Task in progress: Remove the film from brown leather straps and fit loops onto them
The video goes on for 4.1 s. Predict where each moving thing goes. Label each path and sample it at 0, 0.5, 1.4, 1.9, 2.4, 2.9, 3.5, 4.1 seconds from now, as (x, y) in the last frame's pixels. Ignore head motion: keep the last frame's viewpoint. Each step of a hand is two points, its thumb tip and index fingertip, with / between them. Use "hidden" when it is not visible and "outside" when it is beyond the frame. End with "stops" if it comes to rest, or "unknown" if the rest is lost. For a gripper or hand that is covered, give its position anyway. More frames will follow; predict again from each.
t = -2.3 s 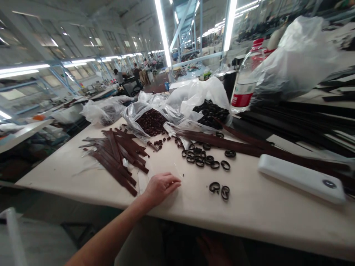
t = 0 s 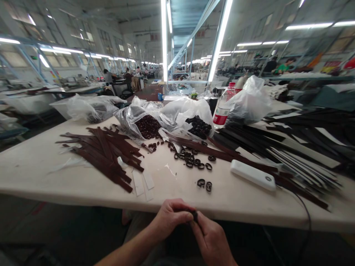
brown leather strap: (196, 219) (191, 225) (180, 218) (177, 220) (185, 224) (180, 219) (180, 214) (204, 224)
dark leather loop: (195, 215) (189, 222) (191, 228) (194, 236) (182, 220) (192, 228) (193, 221) hidden
left hand: (194, 218)/(194, 212) (188, 221)/(185, 219) (191, 229)/(188, 220) (195, 244)/(194, 229) (181, 219)/(181, 210) (191, 235)/(191, 221) (195, 233)/(192, 217) (188, 191)/(186, 186)
right hand: (191, 220)/(187, 223) (186, 227)/(185, 234) (190, 240)/(191, 239) (186, 242)/(189, 241) (193, 246)/(195, 245) (187, 241)/(191, 239) (188, 229)/(193, 234) (207, 242)/(205, 236)

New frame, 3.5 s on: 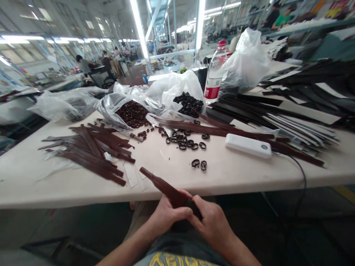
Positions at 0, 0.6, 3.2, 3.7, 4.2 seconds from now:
brown leather strap: (176, 197) (200, 204) hidden hidden (198, 210)
translucent plastic film sleeve: (108, 157) (108, 157) (107, 158) (100, 156) (99, 181)
left hand: (192, 214)/(189, 199) (180, 176)/(179, 170) (112, 156)/(110, 154) (97, 149)/(99, 150) (97, 169)/(105, 163)
right hand: (185, 210)/(191, 213) (205, 219)/(203, 213) unknown

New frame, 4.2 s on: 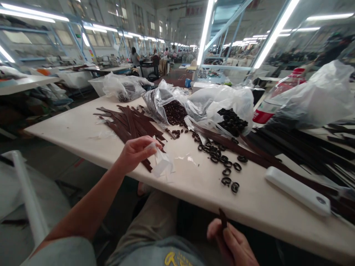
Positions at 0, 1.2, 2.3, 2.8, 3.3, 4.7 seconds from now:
brown leather strap: (223, 228) (196, 165) (184, 184) (182, 207) (186, 207) (190, 181)
translucent plastic film sleeve: (161, 160) (173, 169) (175, 173) (162, 157) (161, 156) (172, 149)
left hand: (156, 148)/(159, 146) (180, 186)/(180, 189) (183, 172)/(188, 175) (166, 154)/(168, 157) (166, 155)/(167, 158) (193, 184)/(196, 183)
right hand: (223, 223)/(211, 228) (198, 167)/(188, 169) (184, 180)/(177, 196) (188, 209)/(188, 220) (181, 215)/(183, 205) (197, 198)/(195, 205)

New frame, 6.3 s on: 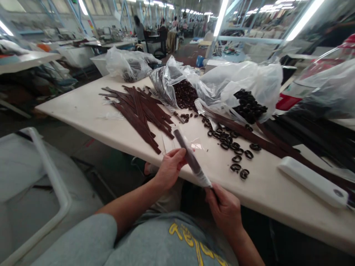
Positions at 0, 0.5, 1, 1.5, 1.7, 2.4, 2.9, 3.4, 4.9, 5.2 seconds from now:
brown leather strap: (197, 170) (192, 172) (192, 176) (197, 179) (204, 186) (210, 191) (215, 193) (229, 195) (225, 195) (220, 195)
dark leather loop: (235, 168) (235, 168) (235, 168) (235, 168) (235, 168) (235, 168) (235, 168) (235, 168) (228, 196) (221, 186)
translucent plastic film sleeve: (193, 162) (194, 176) (197, 184) (203, 188) (212, 198) hidden hidden hidden hidden hidden
left hand: (188, 155)/(192, 154) (186, 156)/(188, 156) (192, 169)/(192, 171) (186, 156)/(184, 159) (209, 184)/(207, 185) (217, 186)/(212, 171) (226, 193)/(222, 174) (235, 173)/(238, 172) (232, 192)/(232, 189) (226, 180)/(224, 177)
right hand: (206, 188)/(204, 195) (204, 192)/(202, 197) (199, 200)/(197, 191) (219, 214)/(222, 225) (214, 208)/(211, 212) (204, 194)/(206, 192) (210, 194)/(210, 196) (230, 200)/(225, 202) (225, 197)/(220, 193) (217, 202)/(220, 202)

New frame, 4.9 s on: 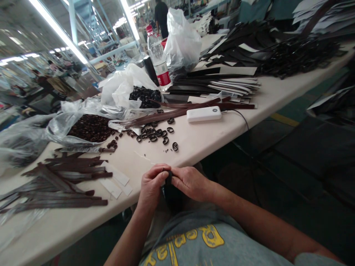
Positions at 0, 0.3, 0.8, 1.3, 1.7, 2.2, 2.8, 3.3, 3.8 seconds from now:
brown leather strap: (170, 176) (172, 178) (169, 184) (163, 177) (162, 177) (163, 180) (160, 179) (163, 180) (167, 174)
dark leather loop: (168, 177) (160, 175) (156, 177) (174, 182) (171, 181) (173, 185) (170, 184) (173, 185) (173, 179)
left hand: (166, 172)/(166, 170) (157, 169)/(156, 167) (152, 171)/(155, 168) (170, 182)/(171, 175) (164, 176)/(170, 174) (156, 173)/(162, 173) (164, 179)/(163, 174) (169, 182)/(175, 178) (177, 190)/(181, 183)
right hand: (168, 179)/(168, 179) (171, 187)/(176, 181) (176, 184)/(185, 194) (171, 180)/(165, 182) (169, 187)/(161, 179) (172, 189)/(178, 195) (171, 188)/(177, 196) (172, 183)/(172, 194) (172, 179)/(174, 189)

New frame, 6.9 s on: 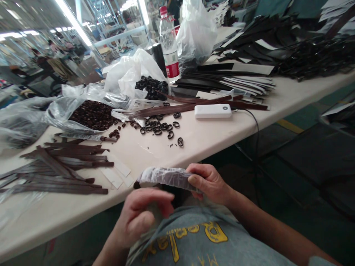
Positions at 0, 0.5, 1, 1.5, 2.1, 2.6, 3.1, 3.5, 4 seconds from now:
brown leather strap: (171, 178) (154, 182) (164, 177) (161, 181) (165, 184) (170, 181) stops
translucent plastic film sleeve: (166, 177) (150, 181) (174, 181) (173, 186) (180, 189) hidden hidden hidden hidden
right hand: (187, 178)/(185, 185) (180, 186)/(183, 191) (176, 190)/(176, 194) (176, 192)/(183, 199) (178, 197)/(175, 193) (176, 188)/(179, 195) (168, 190)/(175, 188) stops

